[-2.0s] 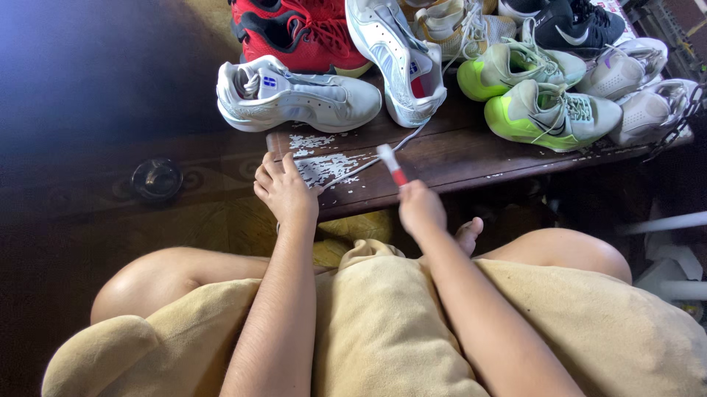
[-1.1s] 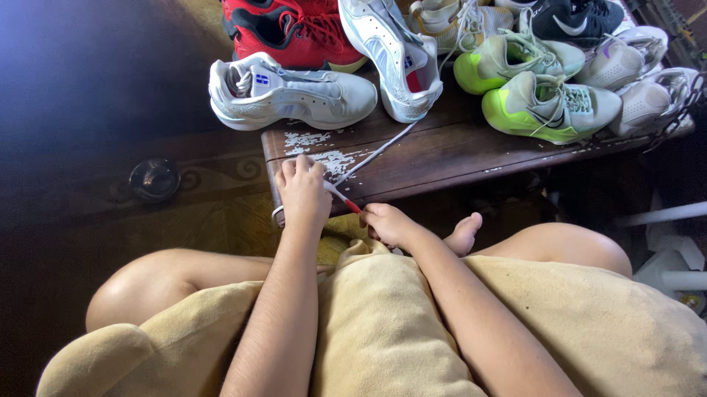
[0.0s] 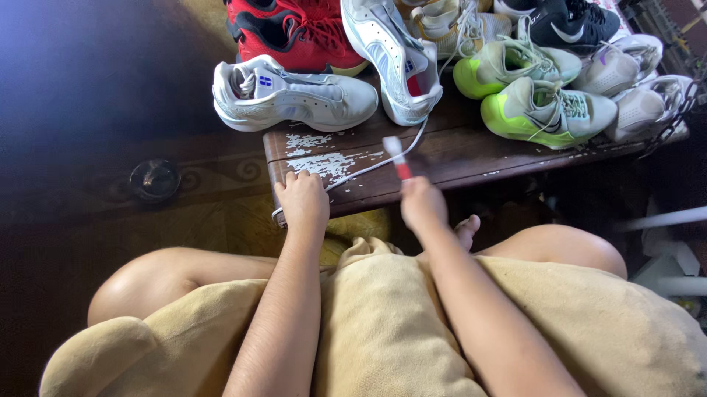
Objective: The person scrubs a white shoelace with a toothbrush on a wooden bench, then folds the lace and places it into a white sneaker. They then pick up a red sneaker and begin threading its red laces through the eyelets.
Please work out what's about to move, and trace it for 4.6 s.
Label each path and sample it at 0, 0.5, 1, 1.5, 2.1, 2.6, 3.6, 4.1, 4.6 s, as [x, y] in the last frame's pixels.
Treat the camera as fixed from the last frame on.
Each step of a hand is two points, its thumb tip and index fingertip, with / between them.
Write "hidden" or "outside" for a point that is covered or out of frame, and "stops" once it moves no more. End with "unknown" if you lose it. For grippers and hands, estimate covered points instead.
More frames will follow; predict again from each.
red and white toothbrush: [402, 169] [400, 167] [409, 177] [389, 173] [399, 176] [417, 177] [420, 179] [354, 209] [404, 169]
left hand: [314, 188]/[314, 186] [319, 193]/[313, 186] [323, 193]/[315, 185] [319, 191]/[322, 193] [319, 193]/[320, 192] [325, 194]/[324, 192] [325, 194]/[325, 193] [322, 186]/[324, 173] [328, 190]/[331, 191]
right hand: [407, 180]/[407, 188] [404, 180]/[405, 190] [415, 187]/[412, 198] [397, 188]/[396, 198] [404, 190]/[407, 196] [420, 191]/[420, 196] [425, 187]/[425, 196] [368, 220]/[363, 227] [410, 180]/[408, 190]

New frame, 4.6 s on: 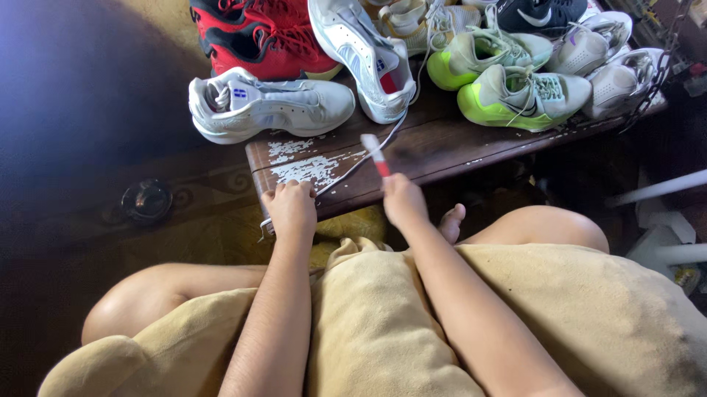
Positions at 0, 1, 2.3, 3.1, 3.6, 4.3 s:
red and white toothbrush: [381, 167] [396, 168] [353, 187] [370, 181] [380, 175] [385, 174]
white shoelace: [346, 175] [337, 178] [342, 168] [330, 175] stops
left hand: [308, 195]/[312, 196] [301, 195]/[306, 196] [307, 193]/[297, 183] [304, 193]/[273, 162] [306, 194]/[270, 161] [308, 192]/[281, 160]
right hand: [388, 177]/[388, 187] [399, 176]/[402, 184] [362, 197]/[365, 207] [377, 189]/[381, 198] [384, 184]/[389, 191] [389, 181]/[391, 191]

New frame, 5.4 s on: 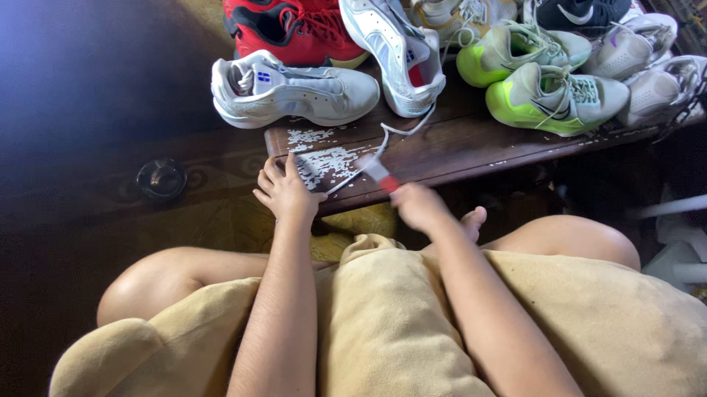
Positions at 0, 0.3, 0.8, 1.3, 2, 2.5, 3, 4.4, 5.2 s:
red and white toothbrush: [387, 182] [365, 186] [407, 169] [408, 174] [420, 175] [426, 176] [374, 204] [421, 186] [353, 212]
white shoelace: [352, 178] [352, 181] [354, 177] [356, 178] [362, 178] [367, 177] [371, 177] [367, 180] [359, 176]
left hand: [326, 200]/[289, 156] [327, 201]/[284, 157] [326, 202]/[283, 159] [325, 202]/[293, 172] [321, 194]/[320, 194] [328, 199]/[326, 192] [327, 197]/[330, 200] [329, 204]/[327, 204] [326, 194]/[326, 187]
right hand: [396, 193]/[398, 200] [380, 198]/[382, 206] [413, 180]/[416, 187] [413, 186]/[416, 194] [425, 186]/[426, 194] [429, 186]/[425, 196] [387, 219]/[387, 227] [425, 196]/[428, 205] [366, 225]/[363, 236]

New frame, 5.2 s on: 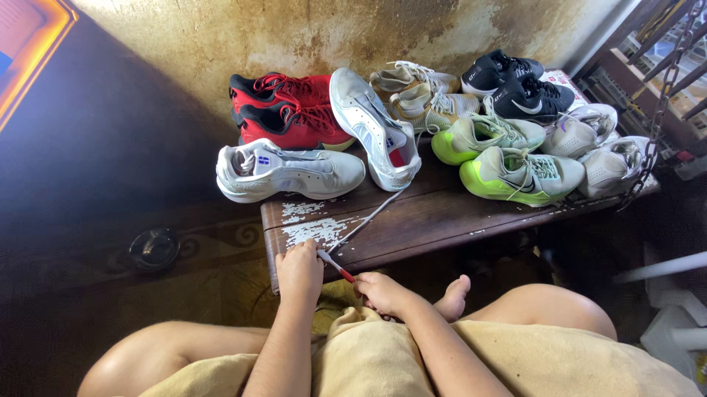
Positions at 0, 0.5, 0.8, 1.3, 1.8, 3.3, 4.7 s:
red and white toothbrush: [344, 272] [408, 223] [355, 266] [348, 266] [354, 248] [371, 252] [399, 236]
right hand: [356, 285]/[353, 296] [412, 235]/[415, 242] [368, 277]/[373, 285] [360, 276]/[364, 282] [368, 258]/[369, 266] [382, 260]/[386, 268] [404, 248]/[406, 258]

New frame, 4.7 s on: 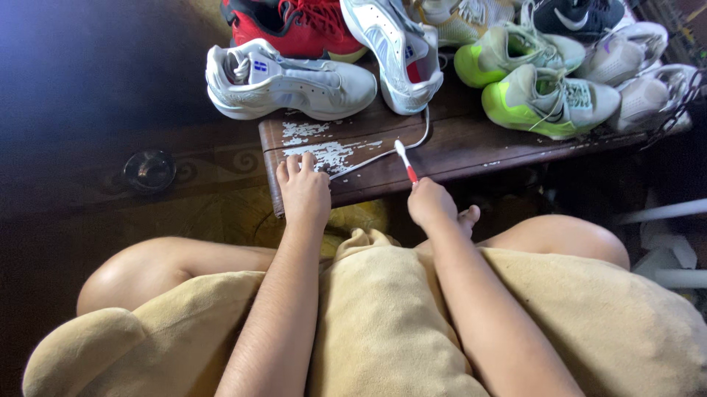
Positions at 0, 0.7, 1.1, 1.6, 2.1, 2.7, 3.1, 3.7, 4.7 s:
red and white toothbrush: [410, 171] [360, 191] [414, 173] [348, 205] [392, 170] [366, 180] [412, 157] [428, 156] [382, 182]
white shoelace: [355, 168] [357, 166] [357, 170] [355, 166] [353, 167] [360, 160] [356, 169] [357, 169] [369, 157]
left hand: [323, 185]/[323, 186] [321, 187]/[321, 186] [321, 187]/[321, 186] [316, 185]/[317, 178] [317, 190]/[320, 192] [320, 191]/[320, 192] [322, 193]/[321, 193] [323, 189]/[321, 188] [337, 185]/[316, 162]
right hand: [414, 183]/[414, 195] [371, 202]/[376, 207] [414, 187]/[416, 194] [363, 218]/[358, 227] [398, 182]/[400, 190] [381, 190]/[386, 195] [417, 168]/[423, 177] [433, 168]/[438, 173] [396, 193]/[400, 199]

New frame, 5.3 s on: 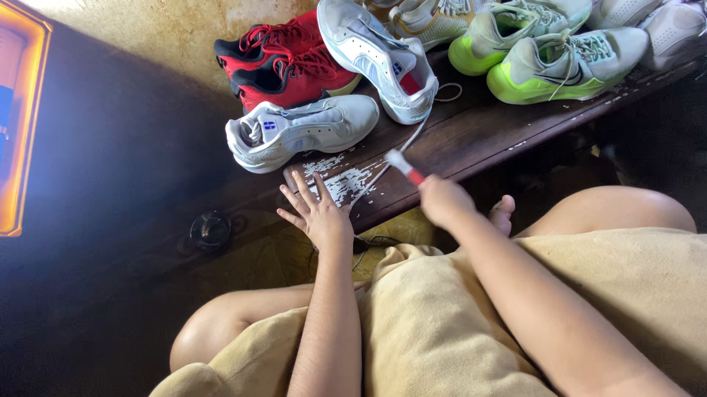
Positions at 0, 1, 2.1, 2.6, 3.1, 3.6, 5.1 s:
red and white toothbrush: [413, 175] [413, 176] [385, 202] [378, 212] [471, 141] [387, 207] [476, 136]
white shoelace: [368, 186] [368, 181] [378, 172] [379, 175] [387, 179] [386, 173] [390, 177]
left hand: [351, 208]/[314, 174] [346, 205]/[326, 185] [348, 205]/[344, 206] [349, 205]/[342, 205] [350, 210]/[341, 211] stops
right hand: [421, 182]/[427, 190] [421, 186]/[424, 193] [398, 211]/[403, 221] [391, 213]/[399, 221] [480, 157]/[484, 156] [402, 215]/[407, 222] [479, 150]/[479, 161]

